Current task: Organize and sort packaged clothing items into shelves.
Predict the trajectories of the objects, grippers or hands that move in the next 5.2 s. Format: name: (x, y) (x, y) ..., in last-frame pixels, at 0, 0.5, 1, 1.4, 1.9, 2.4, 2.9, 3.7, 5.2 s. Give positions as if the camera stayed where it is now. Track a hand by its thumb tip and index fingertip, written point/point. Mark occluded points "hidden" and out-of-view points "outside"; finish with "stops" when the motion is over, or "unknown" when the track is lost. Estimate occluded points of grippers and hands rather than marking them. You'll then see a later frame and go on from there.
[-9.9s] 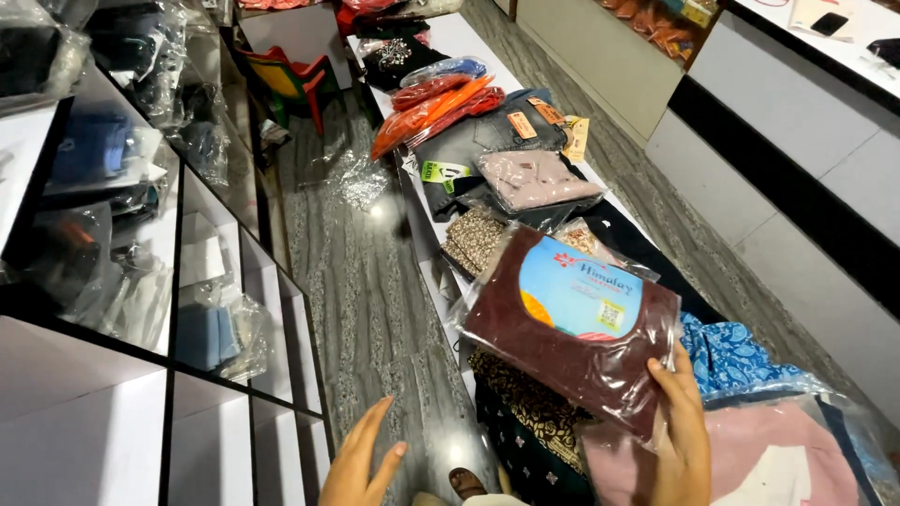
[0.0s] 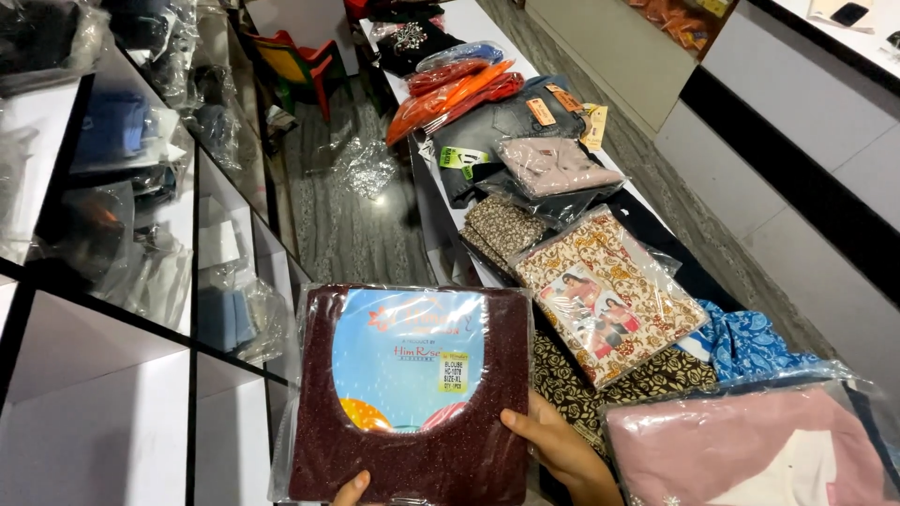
maroon blouse packet with blue label: (409, 394) (403, 395) (399, 405) (337, 433) outside outside outside outside hidden
right hand: (505, 413)/(491, 386) (500, 411)/(485, 386) (493, 402)/(478, 376) (429, 373)/(410, 349) (249, 363)/(198, 462) outside outside (398, 353)/(393, 367) (562, 411)/(573, 376)

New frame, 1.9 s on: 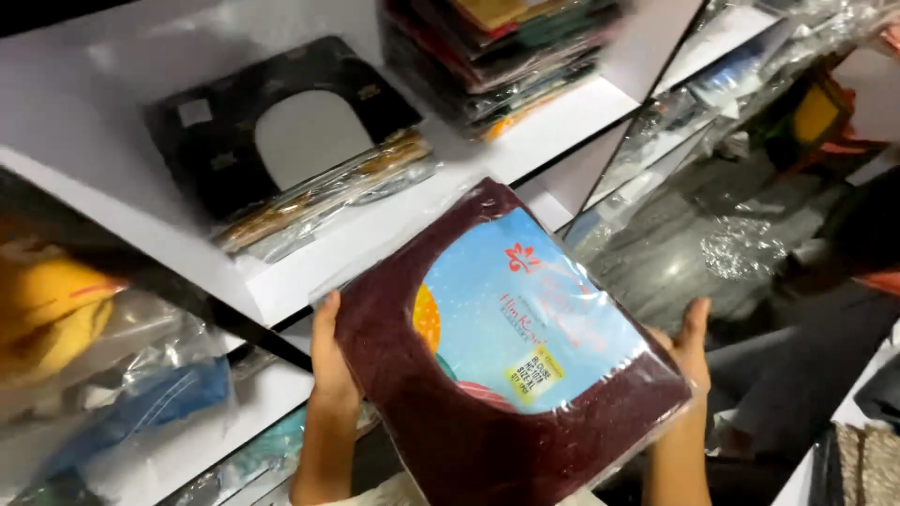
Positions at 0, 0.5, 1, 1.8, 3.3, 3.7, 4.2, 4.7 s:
maroon blouse packet with blue label: (509, 344) (410, 211) (309, 149) (290, 147) hidden hidden hidden hidden
left hand: (330, 300)/(373, 281) (251, 332)/(345, 311) (328, 339)/(346, 295) (372, 219)/(335, 175) (546, 435)/(558, 400) (555, 439)/(569, 414) (562, 444)/(576, 425) (566, 450)/(581, 434)
right hand: (700, 306)/(589, 311) (511, 273)/(507, 243) (320, 195)/(327, 202) (658, 396)/(635, 397) outside outside stops

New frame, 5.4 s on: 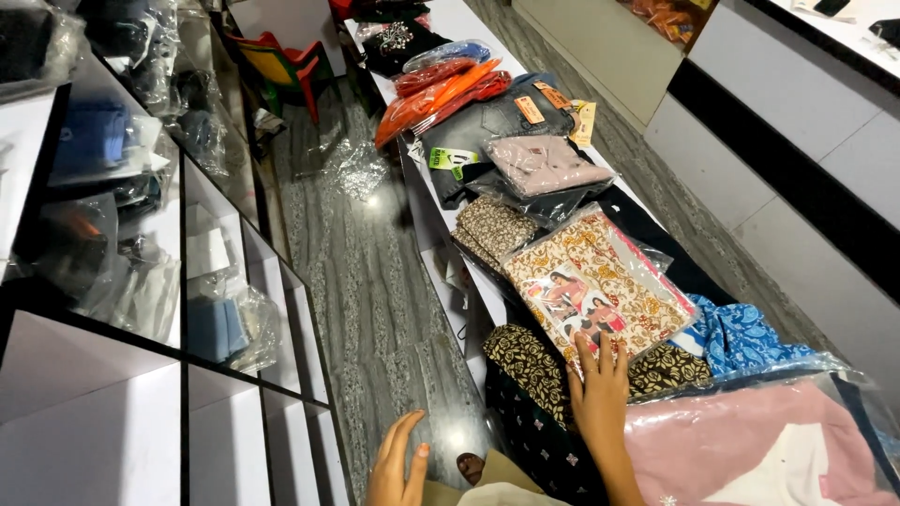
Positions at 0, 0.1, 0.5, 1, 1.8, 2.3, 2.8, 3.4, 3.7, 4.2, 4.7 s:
cream floral blouse packet: (596, 287) (596, 287) (596, 287) (596, 287) (594, 285) (463, 339) (354, 379) (312, 418) (203, 462) outside outside
left hand: (421, 444)/(418, 414) (422, 444)/(419, 414) (426, 444)/(423, 416) (431, 445)/(426, 415) (437, 447)/(432, 416) (415, 433)/(433, 396) (350, 467)/(333, 440) outside/(311, 491) outside outside outside
right hand: (569, 368)/(579, 334) (568, 368)/(578, 334) (569, 368)/(578, 333) (568, 366)/(577, 331) (587, 365)/(586, 327) (521, 410)/(514, 391) (475, 403)/(478, 359) (416, 441)/(407, 394) (323, 421)/(306, 365) (163, 464)/(127, 439) outside

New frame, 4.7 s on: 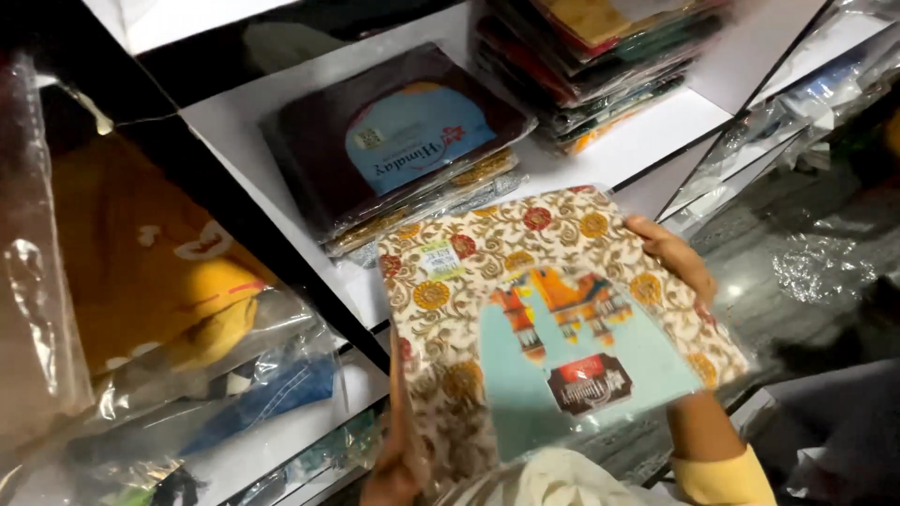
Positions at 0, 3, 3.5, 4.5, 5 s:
red blouse packet with yellow label: hidden outside outside (636, 499) outside
right hand: (643, 278)/(648, 254) outside outside outside outside

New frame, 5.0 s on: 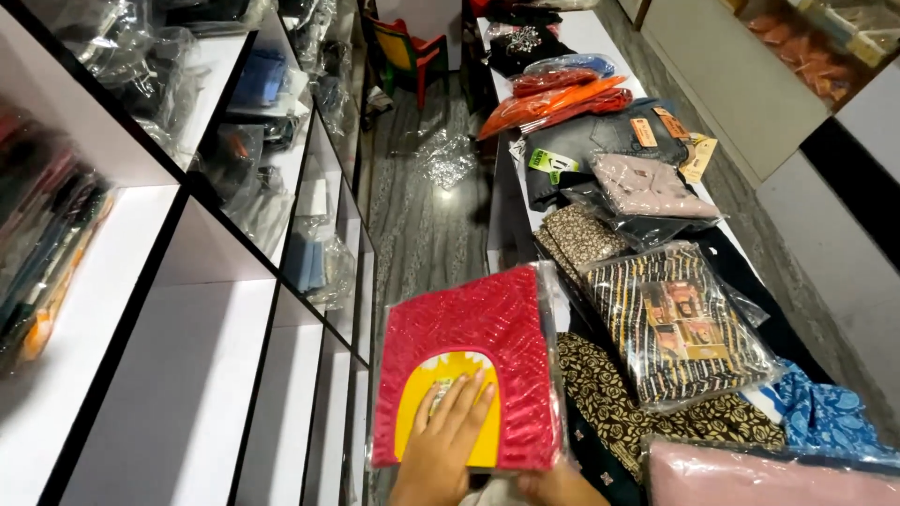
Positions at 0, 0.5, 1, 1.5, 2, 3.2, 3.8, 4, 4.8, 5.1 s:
red blouse packet with yellow label: (467, 372) (477, 366) (358, 363) (24, 440) outside outside outside hidden hidden hidden
left hand: (466, 449)/(482, 387) (412, 418)/(364, 372) (345, 494)/(328, 454) outside outside outside (235, 481)/(242, 461) (304, 431)/(313, 420) (382, 396)/(391, 385) (392, 392)/(403, 381)
right hand: (517, 430)/(501, 400) (555, 387)/(522, 375) (439, 345)/(419, 346) (133, 352)/(121, 344) outside outside (518, 292)/(519, 268) (633, 343)/(657, 321) (603, 369)/(659, 335) (603, 371)/(659, 338)

